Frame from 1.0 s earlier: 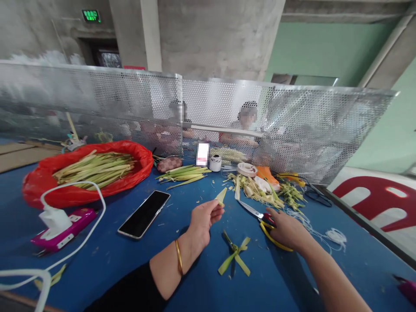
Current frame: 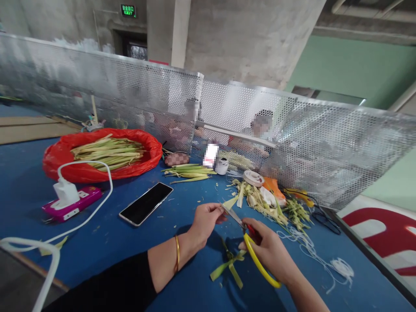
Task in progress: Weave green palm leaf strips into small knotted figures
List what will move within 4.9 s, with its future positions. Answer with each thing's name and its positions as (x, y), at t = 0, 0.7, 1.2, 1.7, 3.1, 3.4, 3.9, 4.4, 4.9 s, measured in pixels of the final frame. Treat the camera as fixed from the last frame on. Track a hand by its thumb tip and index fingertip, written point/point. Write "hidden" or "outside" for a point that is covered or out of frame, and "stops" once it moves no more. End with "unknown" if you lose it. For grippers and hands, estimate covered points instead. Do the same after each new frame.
red and yellow handled scissors: (248, 236) (248, 236) (252, 238) (255, 234) (249, 233) (262, 227) (268, 239) (286, 242) (286, 242)
short folded palm leaf strip: (228, 205) (226, 207) (228, 203) (222, 204) (226, 207) (228, 207) (237, 220) (239, 229) (241, 230)
left hand: (227, 207)/(229, 210) (225, 208)/(228, 210) (228, 207)/(228, 210) (222, 200)/(223, 204) (226, 206)/(228, 205) (227, 205)/(227, 204) (239, 220)/(237, 219) (244, 229)/(236, 223) (243, 229)/(238, 221)
right hand: (243, 240)/(241, 223) (243, 238)/(239, 223) (241, 240)/(239, 234) (245, 237)/(245, 218) (241, 235)/(239, 219) (255, 227)/(255, 219) (262, 233)/(258, 227) (240, 230)/(238, 230) (243, 230)/(242, 232)

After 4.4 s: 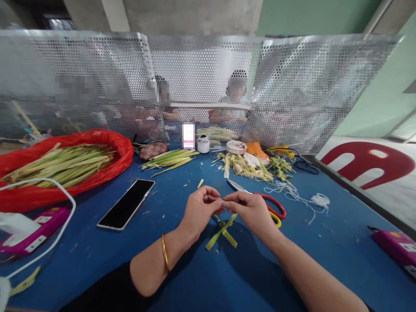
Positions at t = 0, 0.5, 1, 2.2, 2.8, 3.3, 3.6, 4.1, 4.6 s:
short folded palm leaf strip: (222, 202) (225, 201) (225, 202) (230, 204) (232, 199) (233, 196) (231, 196) (229, 199) (228, 200)
cross-shaped woven palm leaf figure: (223, 229) (223, 229) (223, 229) (222, 208) (224, 195) (225, 193) (224, 191) (223, 196) (228, 200)
left hand: (227, 200)/(219, 196) (226, 200)/(221, 195) (226, 200)/(221, 193) (225, 206)/(227, 207) (212, 181)/(218, 191) (216, 190)/(213, 184) (221, 190)/(220, 191) (225, 192)/(226, 192) (233, 200)/(235, 198)
right hand: (223, 202)/(223, 203) (227, 201)/(227, 203) (228, 201)/(227, 203) (234, 200)/(235, 205) (236, 197)/(237, 202) (234, 196)/(236, 199) (233, 196)/(234, 199) (232, 197)/(233, 201) (231, 198)/(231, 201)

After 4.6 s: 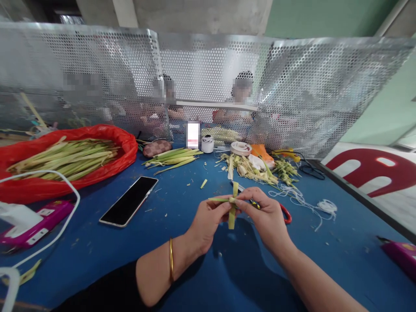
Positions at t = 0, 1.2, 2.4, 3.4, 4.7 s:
left hand: (239, 202)/(240, 199) (236, 199)/(238, 203) (239, 209)/(241, 210) (242, 207)/(233, 202) (240, 207)/(238, 208)
right hand: (237, 200)/(237, 203) (238, 198)/(237, 202) (238, 202)/(243, 208) (236, 199)/(242, 194) (238, 201)/(238, 199)

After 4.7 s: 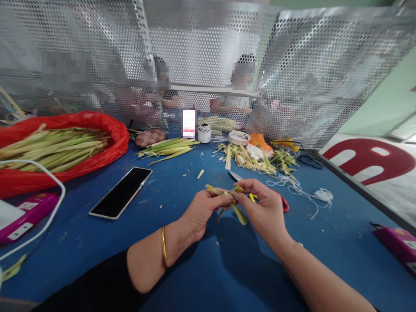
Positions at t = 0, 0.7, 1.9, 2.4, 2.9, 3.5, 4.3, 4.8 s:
right hand: (235, 191)/(235, 189) (235, 195)/(232, 200) (228, 192)/(232, 200) (231, 190)/(234, 197) (233, 193)/(234, 198) (232, 189)/(242, 206) (234, 191)/(235, 198) (233, 188)/(240, 203)

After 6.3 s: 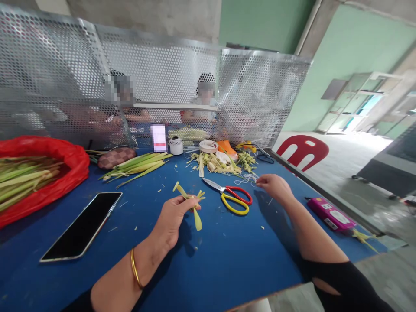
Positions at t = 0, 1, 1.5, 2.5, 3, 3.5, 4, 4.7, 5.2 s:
cross-shaped woven palm leaf figure: (192, 201) (189, 201) (192, 203) (194, 203) (193, 199) (187, 194) (197, 207) (194, 204) (199, 208)
short white string: (252, 181) (232, 185) (197, 195) (194, 198) (194, 201) (192, 192) (199, 199) (194, 202) (199, 207)
left hand: (199, 199)/(199, 201) (195, 195)/(195, 197) (196, 198)/(199, 198) (198, 198)/(201, 201) (199, 199)/(199, 197) (191, 193)/(191, 193) (201, 206)/(200, 203) (199, 202)/(197, 201) (206, 210)/(203, 206)
right hand: (257, 184)/(257, 186) (236, 181)/(237, 180) (203, 191)/(204, 195) (196, 195)/(198, 197) (197, 193)/(198, 195) (201, 192)/(202, 200) (202, 190)/(204, 196) (202, 196)/(199, 201) (201, 195)/(203, 200)

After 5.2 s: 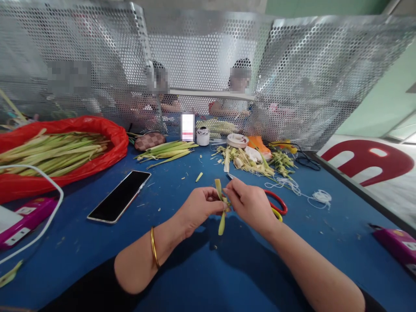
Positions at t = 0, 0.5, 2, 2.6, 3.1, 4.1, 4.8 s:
cross-shaped woven palm leaf figure: (223, 203) (217, 196) (213, 186) (226, 198) (225, 197) (211, 181) (217, 188)
short white string: (227, 202) (221, 196) (217, 190) (231, 197) (232, 212) (224, 190) (220, 188)
left hand: (232, 207)/(228, 201) (221, 194)/(219, 195) (220, 188)/(217, 184) (227, 207)/(230, 203) (229, 201)/(230, 198) (215, 180)/(215, 177) (220, 187)/(220, 184)
right hand: (226, 189)/(228, 196) (229, 191)/(227, 199) (224, 194)/(220, 201) (227, 186)/(230, 197) (226, 187)/(229, 195) (226, 202)/(230, 207) (220, 188)/(219, 192)

